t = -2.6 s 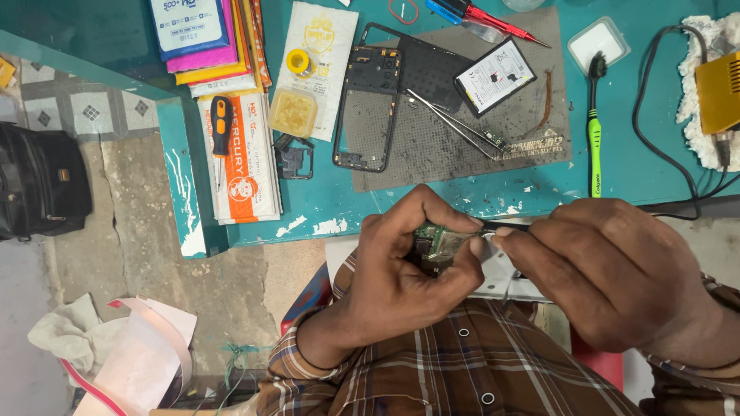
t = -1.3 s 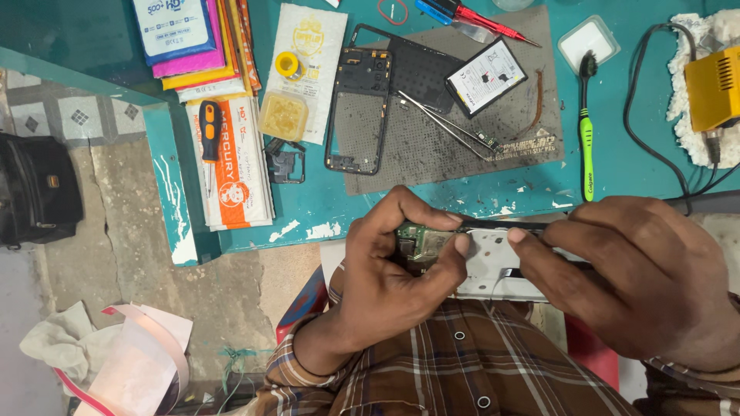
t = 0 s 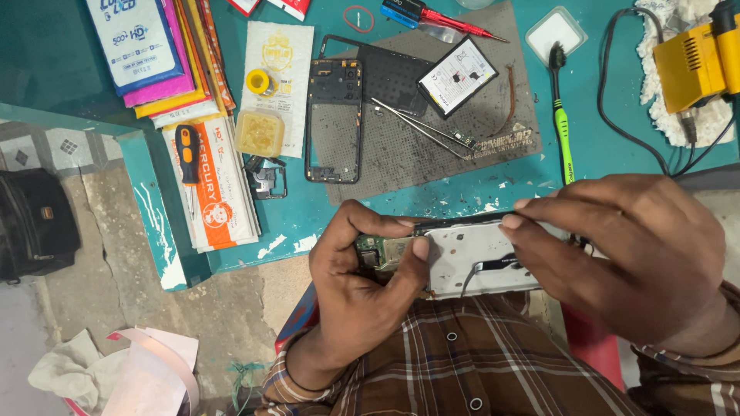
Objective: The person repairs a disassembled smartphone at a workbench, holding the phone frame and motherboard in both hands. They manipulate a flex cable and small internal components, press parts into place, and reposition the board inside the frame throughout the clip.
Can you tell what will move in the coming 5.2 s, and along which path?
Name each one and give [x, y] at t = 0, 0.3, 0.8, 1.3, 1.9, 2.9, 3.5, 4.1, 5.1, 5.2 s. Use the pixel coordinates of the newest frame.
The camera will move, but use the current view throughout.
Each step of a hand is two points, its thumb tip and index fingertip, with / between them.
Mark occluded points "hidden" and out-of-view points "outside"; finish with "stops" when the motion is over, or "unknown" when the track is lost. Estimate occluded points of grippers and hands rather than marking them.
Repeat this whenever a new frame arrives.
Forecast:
opened smartphone chassis with motherboard and flex cable: [468, 254] [440, 271] [420, 271] [456, 244] [420, 254] [399, 243] [390, 243] [377, 280] [408, 281] [419, 280]
left hand: [423, 244]/[399, 233] [397, 255]/[371, 247] [379, 260]/[356, 253] [404, 241]/[381, 234] [375, 249]/[352, 245] [346, 235]/[324, 229] [325, 235]/[305, 229] [352, 275]/[330, 241] [385, 263]/[357, 200] [395, 262]/[370, 197]
right hand: [510, 245]/[505, 226] [478, 258]/[456, 238] [469, 261]/[449, 236] [527, 238]/[514, 206] [485, 240]/[487, 213] [465, 241]/[488, 176] [454, 243]/[481, 179] [381, 283]/[375, 238] [397, 268]/[400, 246] [411, 266]/[413, 244]

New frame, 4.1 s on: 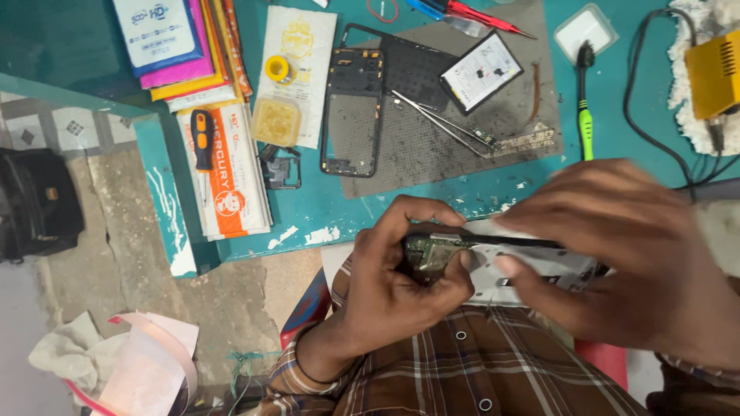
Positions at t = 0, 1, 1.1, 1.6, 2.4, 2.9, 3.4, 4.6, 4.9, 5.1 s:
opened smartphone chassis with motherboard and flex cable: [499, 266] [538, 268] [550, 267] [628, 256] [632, 259] [502, 282] [440, 306] [454, 318] [455, 311] [459, 304]
left hand: [465, 259]/[447, 221] [508, 248]/[486, 179] [518, 248]/[498, 176] [584, 237]/[559, 149] [592, 234]/[558, 138] [475, 260]/[450, 167] [418, 283]/[391, 192] [430, 292]/[394, 182] [429, 286]/[386, 173] [434, 277]/[399, 173]
right hand: [506, 269]/[504, 220] [523, 254]/[524, 231] [541, 252]/[542, 229] [622, 243]/[624, 215] [624, 242]/[627, 214] [504, 264]/[496, 235] [451, 284]/[444, 261] [459, 298]/[462, 280] [462, 292]/[465, 272] [462, 289]/[458, 262]

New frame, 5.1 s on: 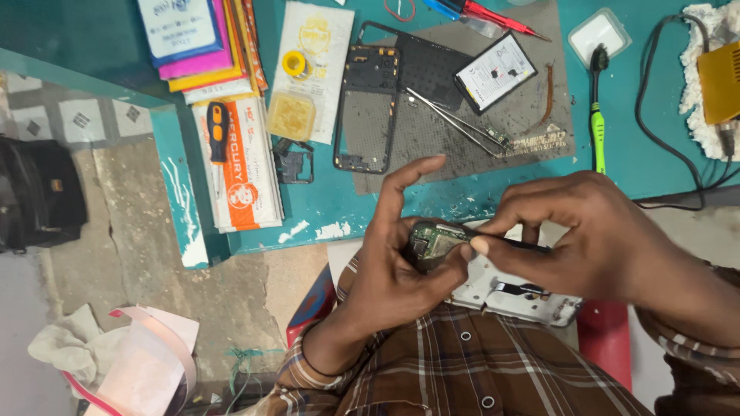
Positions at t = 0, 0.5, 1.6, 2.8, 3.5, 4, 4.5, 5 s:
opened smartphone chassis with motherboard and flex cable: [488, 275] [510, 227] [539, 229] [537, 240] [543, 243] [545, 244] [545, 248] [540, 242]
left hand: [466, 252]/[436, 160] [441, 207]/[393, 140] [462, 208]/[474, 190] [460, 216]/[474, 197] [462, 220]/[476, 201] [463, 224]/[475, 207] [462, 230]/[473, 208] [458, 224]/[469, 202]
right hand: [489, 263]/[484, 240] [595, 245]/[592, 188] [620, 241]/[616, 205] [616, 255]/[617, 219] [620, 253]/[626, 223] [628, 254]/[630, 221] [629, 258]/[629, 228] [624, 253]/[625, 228]

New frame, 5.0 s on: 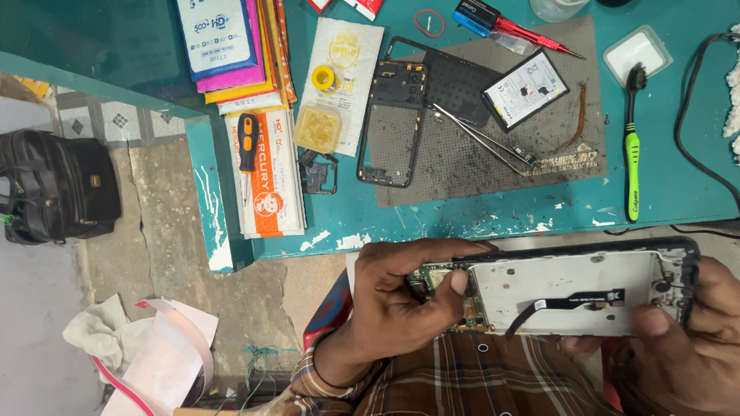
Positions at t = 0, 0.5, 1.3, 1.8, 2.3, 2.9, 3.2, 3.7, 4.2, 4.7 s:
opened smartphone chassis with motherboard and flex cable: [553, 290] [550, 282] [554, 286] [552, 288] [547, 293] [558, 302] [560, 302] [573, 309] [565, 313] [563, 291]
left hand: [465, 272]/[478, 250] [433, 257]/[469, 226] [446, 267]/[476, 246] [450, 283]/[476, 256] [470, 281]/[483, 255] [491, 296]/[499, 275] [493, 295]/[498, 273] [499, 299]/[500, 277] [506, 319]/[513, 290] [519, 322]/[519, 295]
right hand: [645, 304]/[648, 277] [643, 298]/[644, 258] [635, 293]/[606, 266] [641, 294]/[627, 267] [640, 304]/[633, 262] [644, 290]/[636, 250] [644, 297]/[631, 255] [644, 301]/[627, 251] [636, 287]/[620, 240] [631, 255]/[617, 214]

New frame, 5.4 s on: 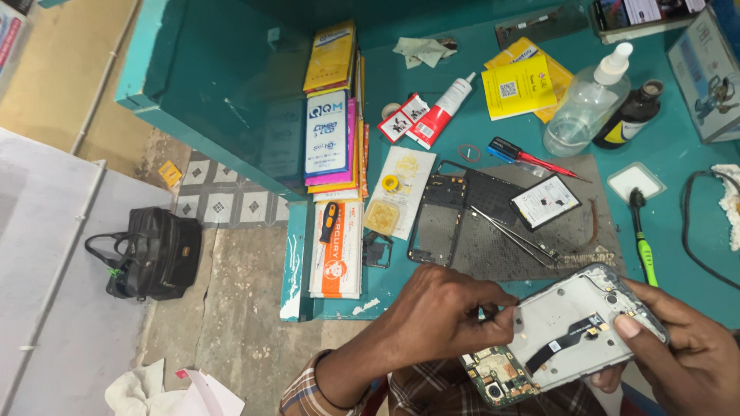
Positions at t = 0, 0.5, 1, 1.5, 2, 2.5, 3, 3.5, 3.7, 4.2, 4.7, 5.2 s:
opened smartphone chassis with motherboard and flex cable: [555, 335] [551, 348] [557, 349] [566, 355] [576, 363] [569, 365] [577, 372] [566, 369] [565, 368] [558, 371] [552, 377] [547, 378]
left hand: [507, 318]/[508, 307] [515, 331]/[512, 316] [523, 323]/[518, 315] [541, 325]/[542, 297] [560, 331]/[573, 310] [578, 330]/[582, 310] [588, 337]/[596, 314] [585, 326]/[580, 311] [582, 321]/[577, 309] [578, 322]/[573, 310] [574, 325]/[560, 321] [562, 326]/[560, 311]
right hand: [621, 323]/[613, 292] [618, 348]/[602, 306] [628, 350]/[611, 303] [632, 362]/[617, 310] [632, 370]/[609, 315] [620, 372]/[605, 315] [625, 377]/[606, 323] [616, 373]/[598, 322] [616, 374]/[599, 320] [611, 374]/[591, 321] [605, 378]/[584, 327] [598, 377]/[575, 320]

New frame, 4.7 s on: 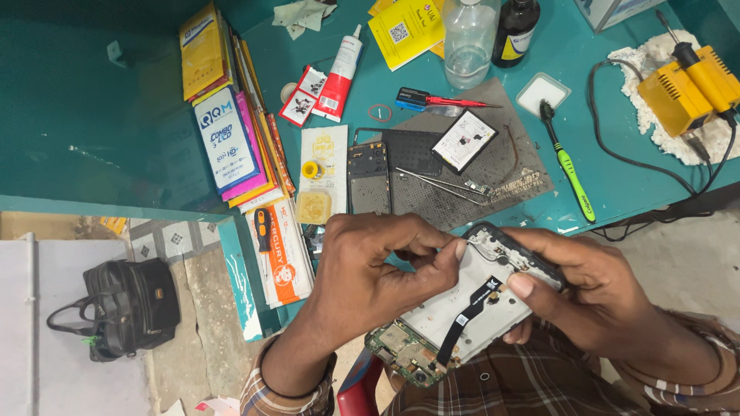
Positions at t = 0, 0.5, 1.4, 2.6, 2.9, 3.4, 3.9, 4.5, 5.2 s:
opened smartphone chassis with motherboard and flex cable: [465, 305] [461, 307] [450, 308] [468, 255] [472, 256] [468, 253] [473, 251] stops
left hand: [458, 252]/[447, 252] [451, 256]/[450, 240] [441, 250]/[440, 240] [396, 271]/[406, 247] [400, 272]/[407, 245] [398, 271]/[404, 243] [395, 274]/[401, 248] [382, 274]/[391, 257] [387, 278]/[395, 259]
right hand: [521, 286]/[497, 244] [514, 288]/[487, 240] [501, 274]/[470, 237] [529, 229]/[511, 195] [532, 225]/[514, 193] [529, 221]/[511, 189] [538, 220]/[520, 192] [544, 220]/[529, 191] [540, 222]/[521, 189]

